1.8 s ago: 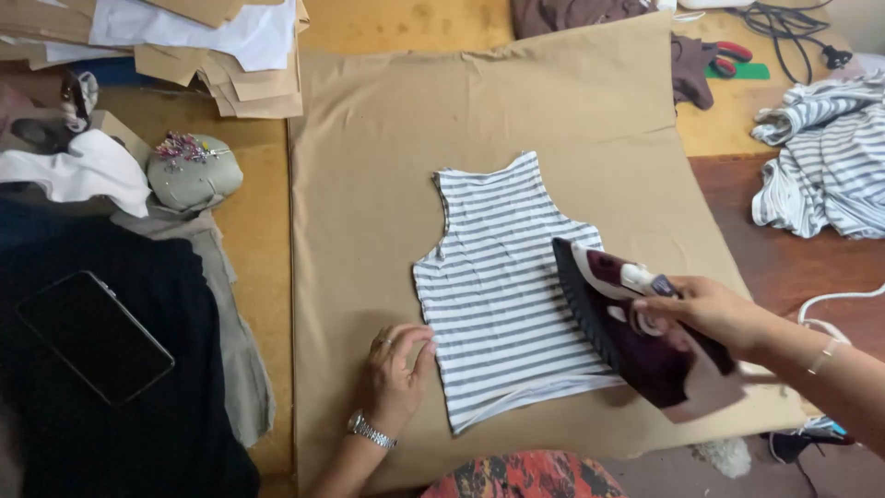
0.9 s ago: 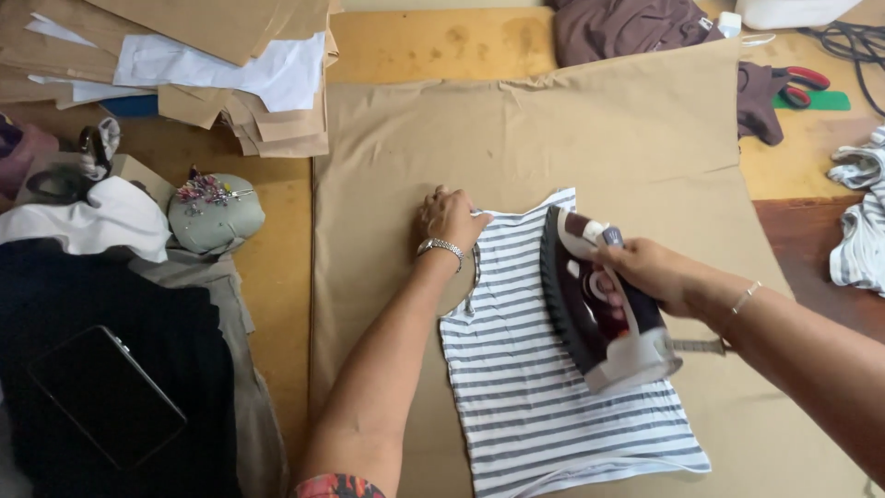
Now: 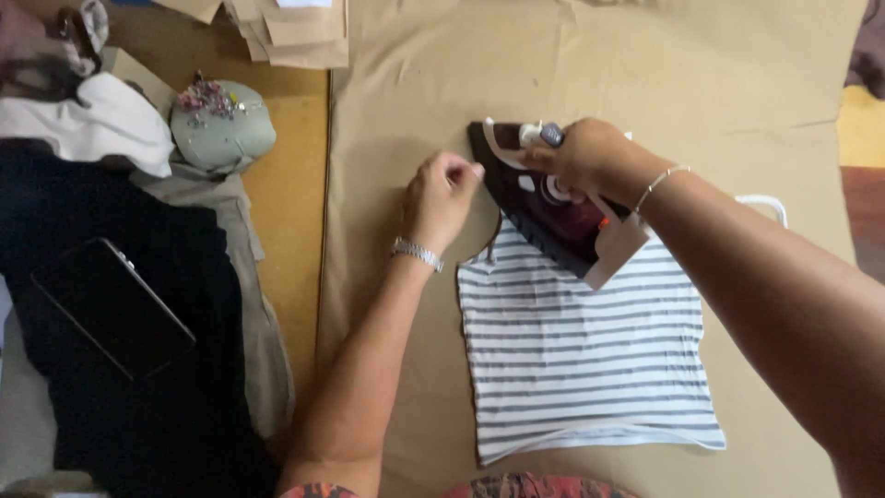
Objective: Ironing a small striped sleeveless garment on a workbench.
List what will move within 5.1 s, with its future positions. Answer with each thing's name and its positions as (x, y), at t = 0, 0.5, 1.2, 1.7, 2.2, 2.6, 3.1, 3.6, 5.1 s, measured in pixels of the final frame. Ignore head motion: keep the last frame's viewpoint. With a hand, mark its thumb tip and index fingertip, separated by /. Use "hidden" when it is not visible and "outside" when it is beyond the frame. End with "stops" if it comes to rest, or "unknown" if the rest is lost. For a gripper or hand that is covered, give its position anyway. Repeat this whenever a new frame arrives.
purple and white steam iron: (560, 203) (673, 314) (628, 343) (537, 324) (674, 406) (687, 461) (694, 478) outside (506, 396)
left hand: (479, 169)/(468, 171) (481, 264)/(461, 270) (464, 282)/(450, 286) (526, 403)/(513, 386) (566, 475)/(573, 474) outside/(586, 494) outside (477, 467)/(460, 449) (453, 402)/(451, 389)
right hand: (534, 160)/(560, 180) (640, 278)/(663, 298) (600, 327)/(629, 342) (501, 312)/(532, 314) (657, 419)/(673, 403) (666, 480)/(693, 465) (677, 490)/(659, 443) outside (472, 349)/(483, 364)

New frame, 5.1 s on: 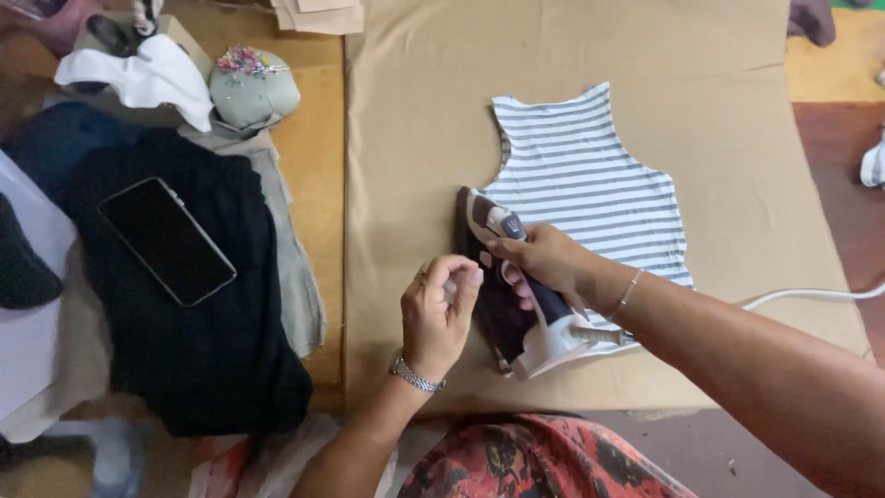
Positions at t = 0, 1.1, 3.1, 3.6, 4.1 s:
purple and white steam iron: (519, 288) (707, 271) (660, 279) (678, 233) (668, 199)
left hand: (476, 270)/(473, 265) (574, 334)/(555, 259) unknown
right hand: (487, 247)/(496, 264) (705, 236)/(723, 249) (646, 245)/(659, 254) (656, 192)/(679, 209) (652, 158)/(672, 179)

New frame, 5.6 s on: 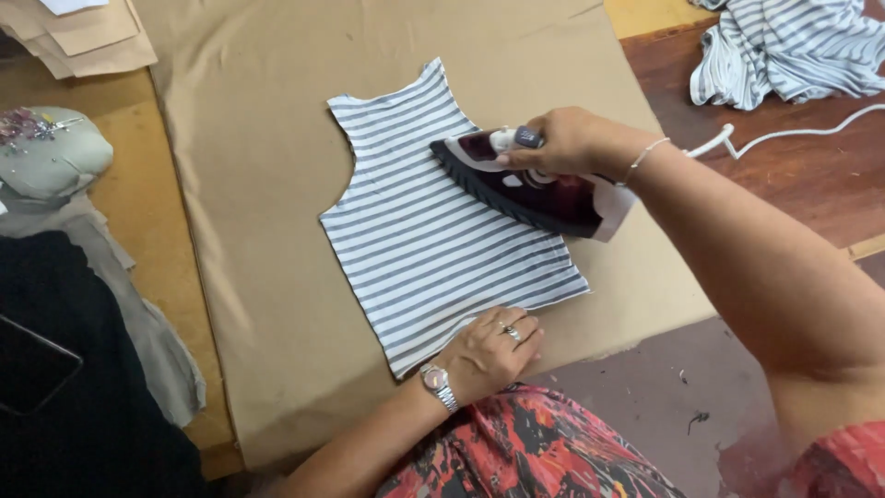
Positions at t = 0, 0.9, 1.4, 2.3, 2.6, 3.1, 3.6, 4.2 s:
purple and white steam iron: (536, 183) (535, 152) (557, 195) (708, 319) (711, 424) (686, 479) (576, 306) (551, 253)
left hand: (539, 345)/(536, 332) (490, 276)/(492, 272) (585, 300)/(584, 293) (417, 393)/(415, 383) (405, 391)/(407, 382) (398, 400)/(404, 380) (395, 401)/(400, 383) (387, 390)/(392, 382)
right hand: (499, 160)/(536, 163) (489, 135)/(543, 123) (531, 200)/(562, 186) (722, 313)/(737, 331) (710, 372)/(741, 437) (697, 449)/outside (572, 271)/(593, 289) (539, 206)/(560, 224)

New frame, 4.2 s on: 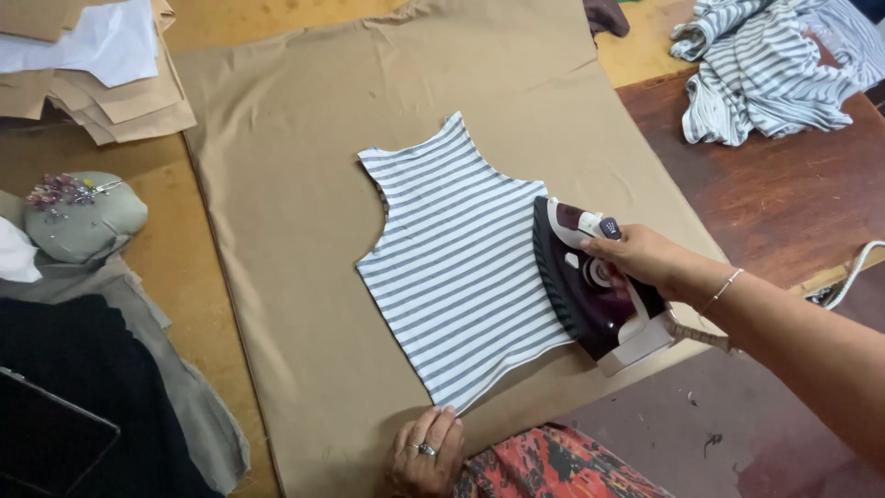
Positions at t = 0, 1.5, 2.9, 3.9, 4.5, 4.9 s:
purple and white steam iron: (597, 284) (529, 278) (636, 331) (712, 104) (717, 149) (717, 149)
small striped sleeveless top: (463, 266) (463, 266) (463, 266) (463, 266) (476, 278) (481, 262)
left hand: (458, 431)/(458, 422) (442, 436)/(454, 421) (509, 458)/(473, 401) (477, 320)/(475, 322) (470, 161)/(481, 159) (378, 104)/(392, 111)
right hand: (581, 239)/(604, 256) (491, 253)/(532, 263) (636, 345)/(643, 337) (708, 134)/(709, 146) (668, 255)/(689, 242) (583, 257)/(593, 254)

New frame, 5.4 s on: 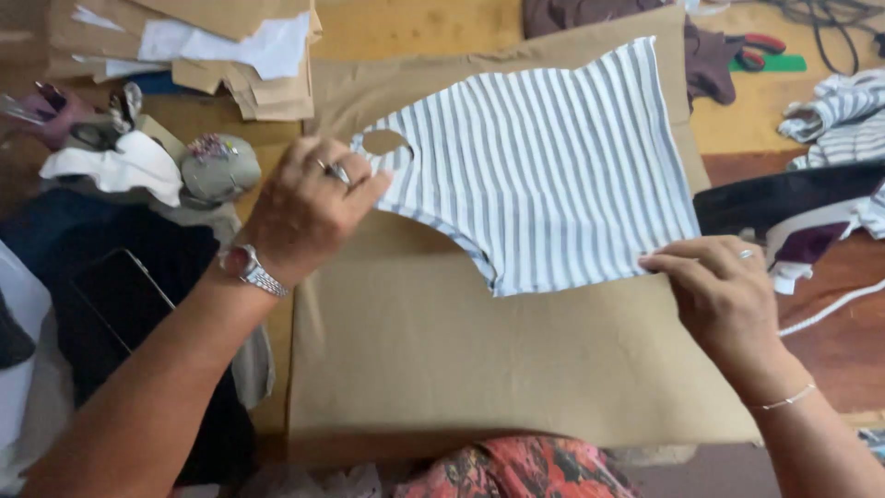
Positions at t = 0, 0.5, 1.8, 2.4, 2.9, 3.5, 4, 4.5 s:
purple and white steam iron: (788, 221) (788, 221) (788, 221) (788, 221) (782, 232) outside outside (646, 400)
small striped sleeveless top: (539, 173) (520, 281) (527, 294) stops
left hand: (378, 173)/(382, 174) (467, 385)/(473, 373) outside/(738, 483) (625, 369)/(637, 310) (593, 237)/(600, 215) (588, 209)/(591, 212) (589, 185)/(587, 195) (626, 234)/(612, 219)
right hand: (667, 260)/(649, 268) (633, 358)/(651, 346) (645, 351)/(654, 329) (658, 344)/(687, 332) (783, 276)/(790, 260) outside outside (636, 427)/(664, 444)

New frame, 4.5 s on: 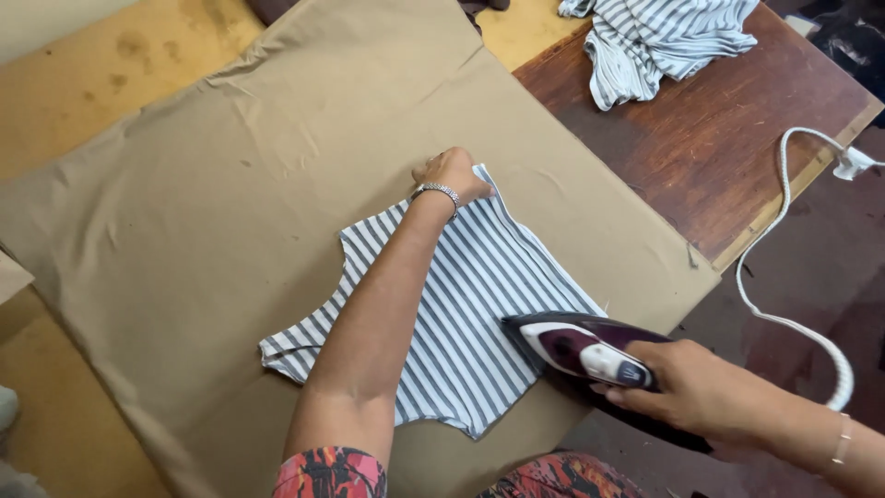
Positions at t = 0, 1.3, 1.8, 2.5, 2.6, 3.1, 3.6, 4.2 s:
purple and white steam iron: (608, 371) (529, 213) (485, 237) (438, 224) (428, 230) (410, 293) (381, 324) (399, 417)
left hand: (492, 192)/(471, 185) (395, 219)/(386, 215) (382, 207)/(363, 214) (334, 289)/(310, 284) (323, 325)/(293, 324) (261, 352)/(261, 353) (340, 439)/(310, 454) (322, 458)/(306, 465)
right hand: (611, 395)/(642, 395) (500, 175)/(531, 171) (492, 245)/(498, 218) (415, 222)/(436, 196) (410, 231)/(431, 203) (392, 295)/(414, 264) (338, 337)/(365, 297) (389, 428)/(396, 387)

